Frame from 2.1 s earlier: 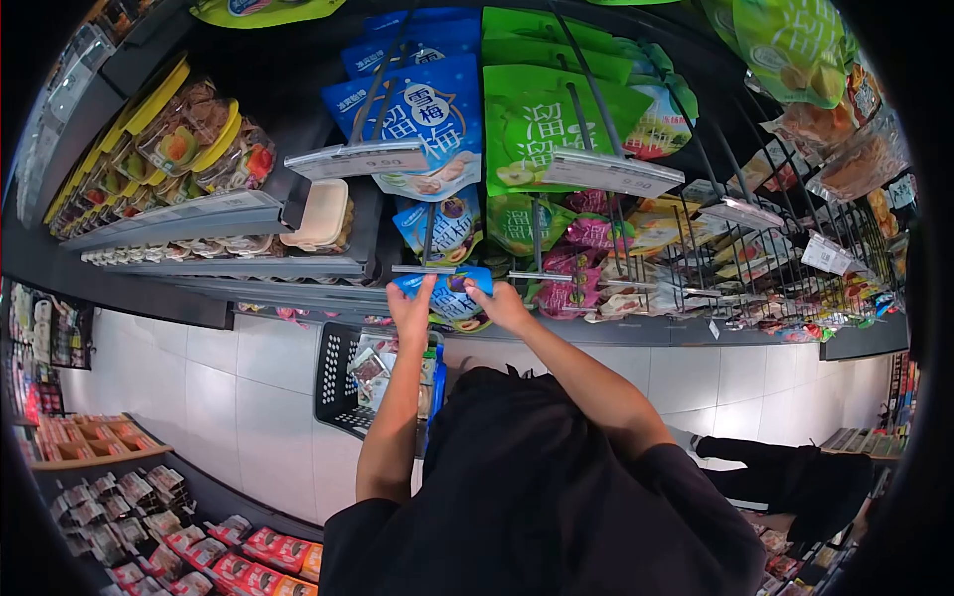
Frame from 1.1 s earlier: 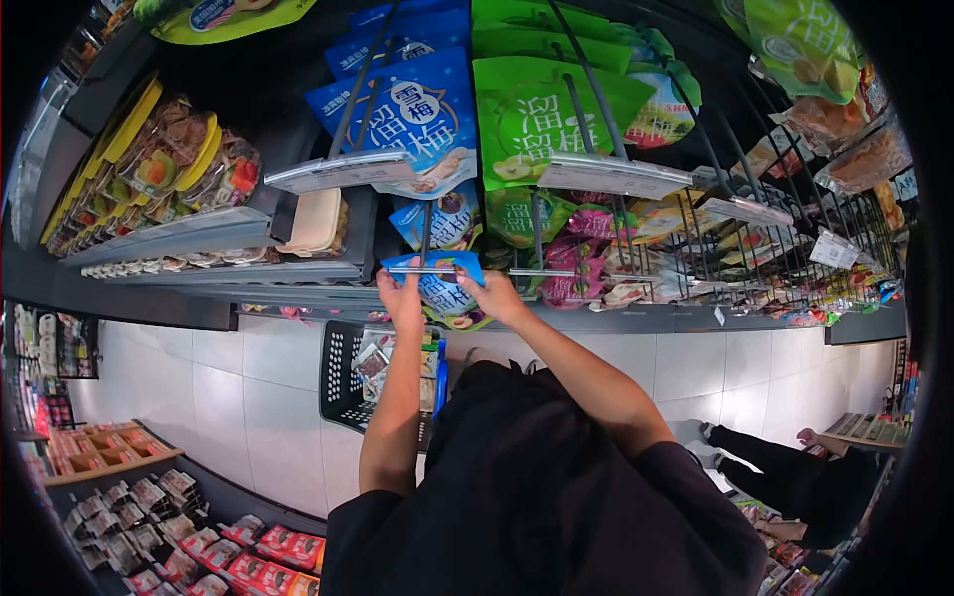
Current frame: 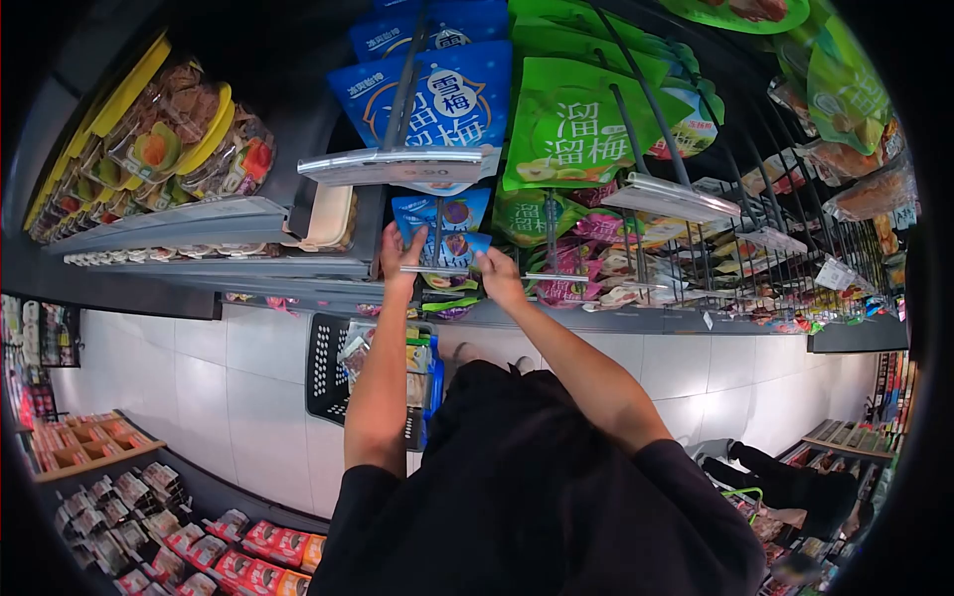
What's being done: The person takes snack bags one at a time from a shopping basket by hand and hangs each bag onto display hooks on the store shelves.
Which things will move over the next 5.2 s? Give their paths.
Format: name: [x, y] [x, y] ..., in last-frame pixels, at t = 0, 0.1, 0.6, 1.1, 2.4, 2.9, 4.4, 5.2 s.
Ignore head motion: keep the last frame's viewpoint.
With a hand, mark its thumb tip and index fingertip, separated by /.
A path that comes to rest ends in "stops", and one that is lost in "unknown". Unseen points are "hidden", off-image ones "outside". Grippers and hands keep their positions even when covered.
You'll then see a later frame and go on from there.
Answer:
gray shopping basket with blue handle: [368, 375] [368, 375] [368, 375] [374, 383] [463, 397] [440, 387] [527, 407] [548, 412]
white and pale yellow freeze-dried mango bag: hidden hidden hidden [389, 398] [389, 398] [446, 396] [542, 445] [645, 396]
left hand: [424, 229]/[404, 218] [424, 227]/[402, 217] [410, 315]/[391, 306] [443, 381]/[431, 379] [518, 422]/[518, 423] [459, 392]/[448, 391] [577, 450]/[581, 447] [588, 430]/[569, 429]
right hand: [478, 253]/[480, 257] [478, 247]/[481, 249] [486, 289]/[494, 276] [484, 376]/[481, 371] [535, 422]/[530, 422] [538, 421]/[532, 421] [566, 425]/[552, 422] [666, 384]/[658, 380]

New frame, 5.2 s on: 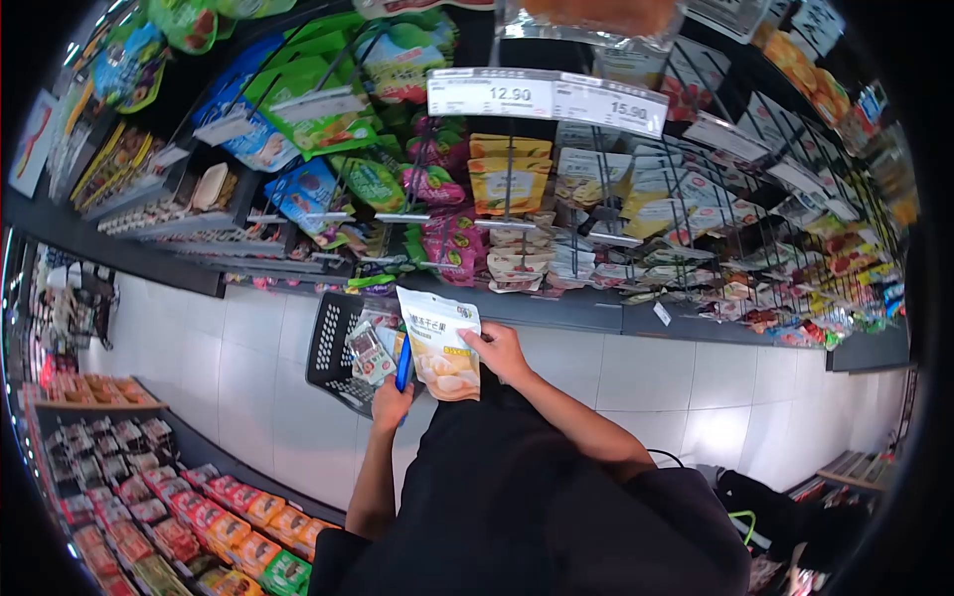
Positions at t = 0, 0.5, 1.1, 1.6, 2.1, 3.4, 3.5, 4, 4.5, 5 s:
gray shopping basket with blue handle: [365, 353] [379, 356] [419, 356] [458, 360] stops
white and pale yellow freeze-dried mango bag: [443, 346] [467, 331] [548, 316] [648, 274] [684, 203] [677, 185] [674, 186] [671, 191] [655, 136] [651, 140]
left hand: [411, 385]/[397, 382] [442, 365]/[430, 357] [473, 365]/[458, 364] [654, 219]/[615, 200] [699, 151]/[666, 133] [681, 137]/[656, 115] [680, 138]/[657, 118] [684, 120]/[662, 113] [682, 89]/[634, 70] [477, 344]/[469, 347]
right hand: [463, 334]/[466, 333] [493, 316]/[493, 315] [577, 290]/[569, 289] [677, 257]/[663, 250] [723, 187]/[705, 184] [733, 180]/[718, 173] [732, 182]/[717, 177] [728, 180]/[714, 175] [697, 212]/[700, 189] [622, 326]/[613, 332]

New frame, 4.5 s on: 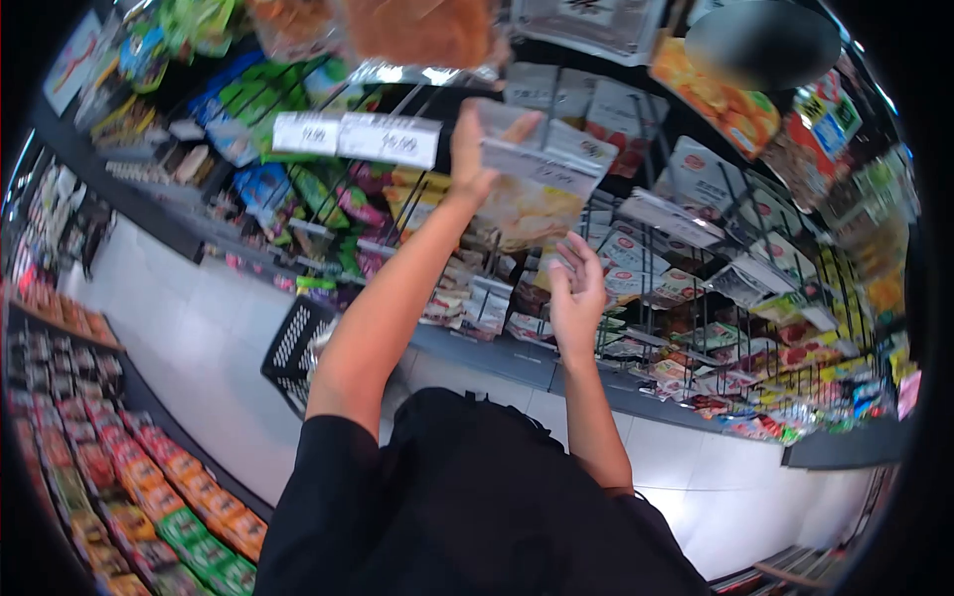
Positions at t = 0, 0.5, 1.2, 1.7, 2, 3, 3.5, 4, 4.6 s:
gray shopping basket with blue handle: [306, 355] [306, 355] [297, 368] [306, 362] [319, 364] [335, 374] stops
white Loverplum bag: [319, 357] [319, 357] [319, 357] [319, 357] [330, 369] [286, 356] [359, 394] [423, 380] [446, 395]
left hand: [540, 123]/[499, 107] [342, 350]/[337, 351] [342, 404]/[350, 420] [356, 392]/[361, 394] [358, 389]/[361, 389] [286, 383]/[286, 387] [305, 377]/[304, 376] [392, 364]/[398, 354] [422, 356]/[435, 346]
right hand: [556, 262]/[571, 238] [464, 367]/[456, 371] [338, 393]/[338, 390] [345, 397]/[349, 397] [351, 399]/[352, 399] [332, 390]/[332, 368] [386, 427]/[382, 393] [440, 417]/[438, 397] [469, 435]/[467, 399]

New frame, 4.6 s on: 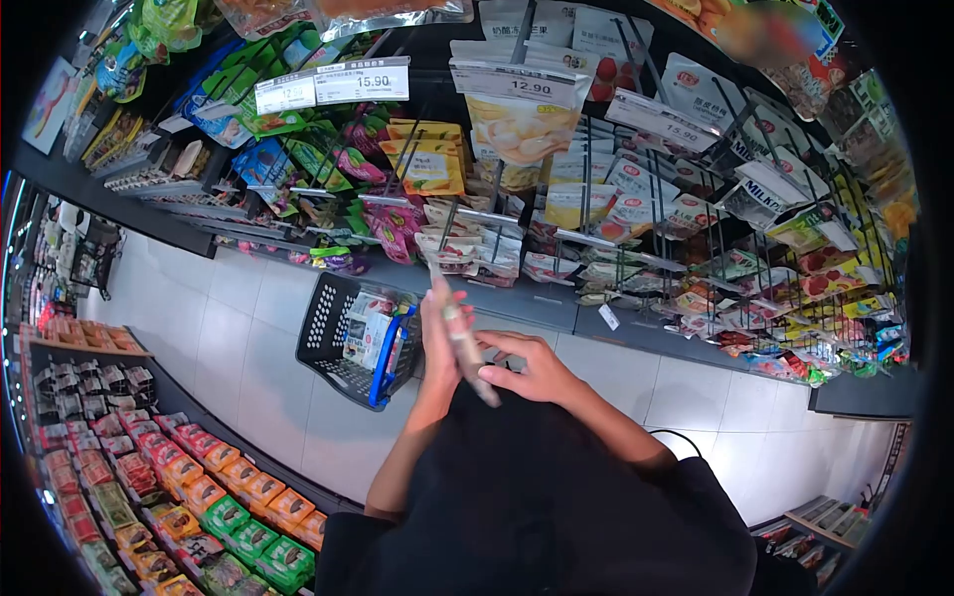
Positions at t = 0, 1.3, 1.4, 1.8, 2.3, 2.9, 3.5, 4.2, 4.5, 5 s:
white Loverplum bag: [462, 337] [472, 304] [475, 307] [508, 322] [607, 316] [683, 296] [695, 286] [694, 287] [691, 286] [690, 263]
left hand: [432, 297]/[446, 288] [447, 268]/[445, 256] [450, 268]/[449, 256] [500, 286]/[497, 278] [613, 298]/[599, 297] [694, 289]/[668, 267] [698, 278]/[686, 270] [704, 277]/[686, 270] [700, 273]/[682, 269] [703, 245]/[680, 240]
right hand: [484, 372]/[480, 334] [495, 344]/[496, 326] [495, 345]/[496, 325] [558, 310]/[558, 294] [641, 315]/[634, 315] [706, 303]/[699, 303] [723, 290]/[718, 288] [723, 287]/[717, 284] [724, 285]/[718, 283] [723, 260]/[720, 254]

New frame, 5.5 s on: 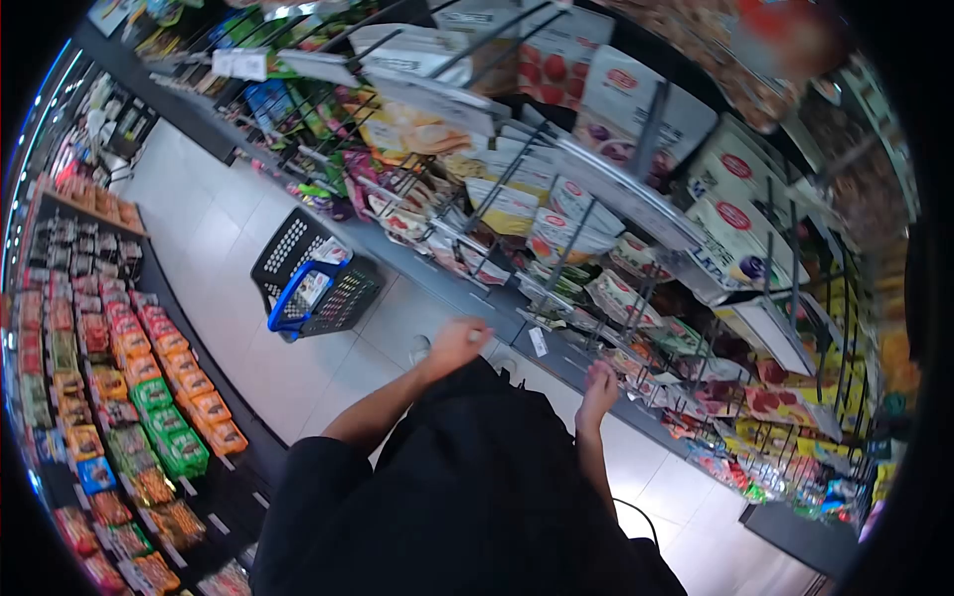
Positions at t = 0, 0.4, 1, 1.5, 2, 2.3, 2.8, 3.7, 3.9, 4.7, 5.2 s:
gray shopping basket with blue handle: [316, 277] [314, 274] [330, 288] [351, 308] [356, 315] [352, 310] [348, 304] [334, 295] stops
white dried mango bag with red logo: hidden hidden [327, 290] [327, 290] [327, 290] [344, 290] [326, 281] [220, 266] [254, 291] [356, 278] [363, 271]
left hand: [487, 331]/[483, 329] [292, 299]/[276, 288] [304, 300]/[311, 314] [337, 319]/[338, 332] [348, 303]/[347, 302] [357, 301]/[355, 297] [351, 312]/[353, 314] [254, 282]/[256, 278] [277, 258]/[282, 258] [366, 297]/[372, 273] [373, 280]/[381, 262]
right hand: [604, 368]/[599, 362] [520, 347]/[513, 353] [382, 341]/[388, 341] [320, 318]/[318, 314] [341, 340]/[343, 339] [342, 337]/[342, 335] [335, 332]/[338, 334] [309, 319]/[321, 263] [339, 347]/[341, 330] [382, 339]/[394, 313] [372, 337]/[396, 308]

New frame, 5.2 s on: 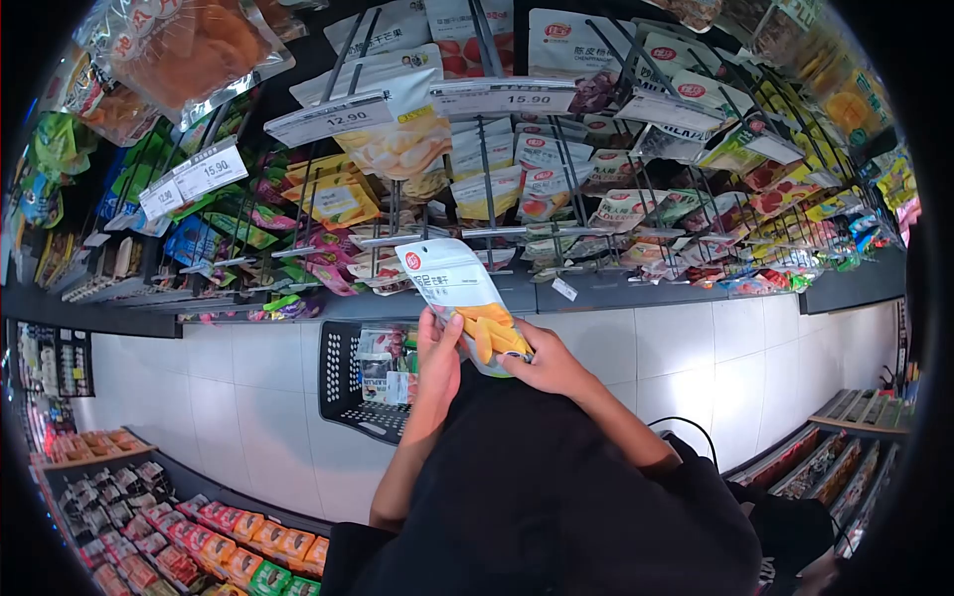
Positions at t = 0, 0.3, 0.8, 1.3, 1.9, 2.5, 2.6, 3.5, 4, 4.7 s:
white dried mango bag with red logo: [468, 305] [491, 317] [537, 294] [558, 262] [563, 250] [566, 240] [566, 237] [558, 214] [558, 214] hidden
left hand: [457, 317]/[447, 298] [491, 325]/[471, 307] [530, 269]/[515, 269] [557, 241]/[546, 244] [562, 235]/[553, 234] [564, 220]/[554, 222] [565, 218]/[554, 221] [519, 278]/[508, 272] [430, 372]/[428, 387] [399, 390]/[399, 391]
right hand: [499, 361]/[496, 324] [516, 323]/[518, 303] [562, 281]/[555, 280] [588, 257]/[582, 254] [594, 249]/[588, 245] [599, 238]/[593, 232] [598, 234]/[593, 230] [574, 280]/[565, 282] [496, 325]/[500, 328] [388, 388]/[400, 388]

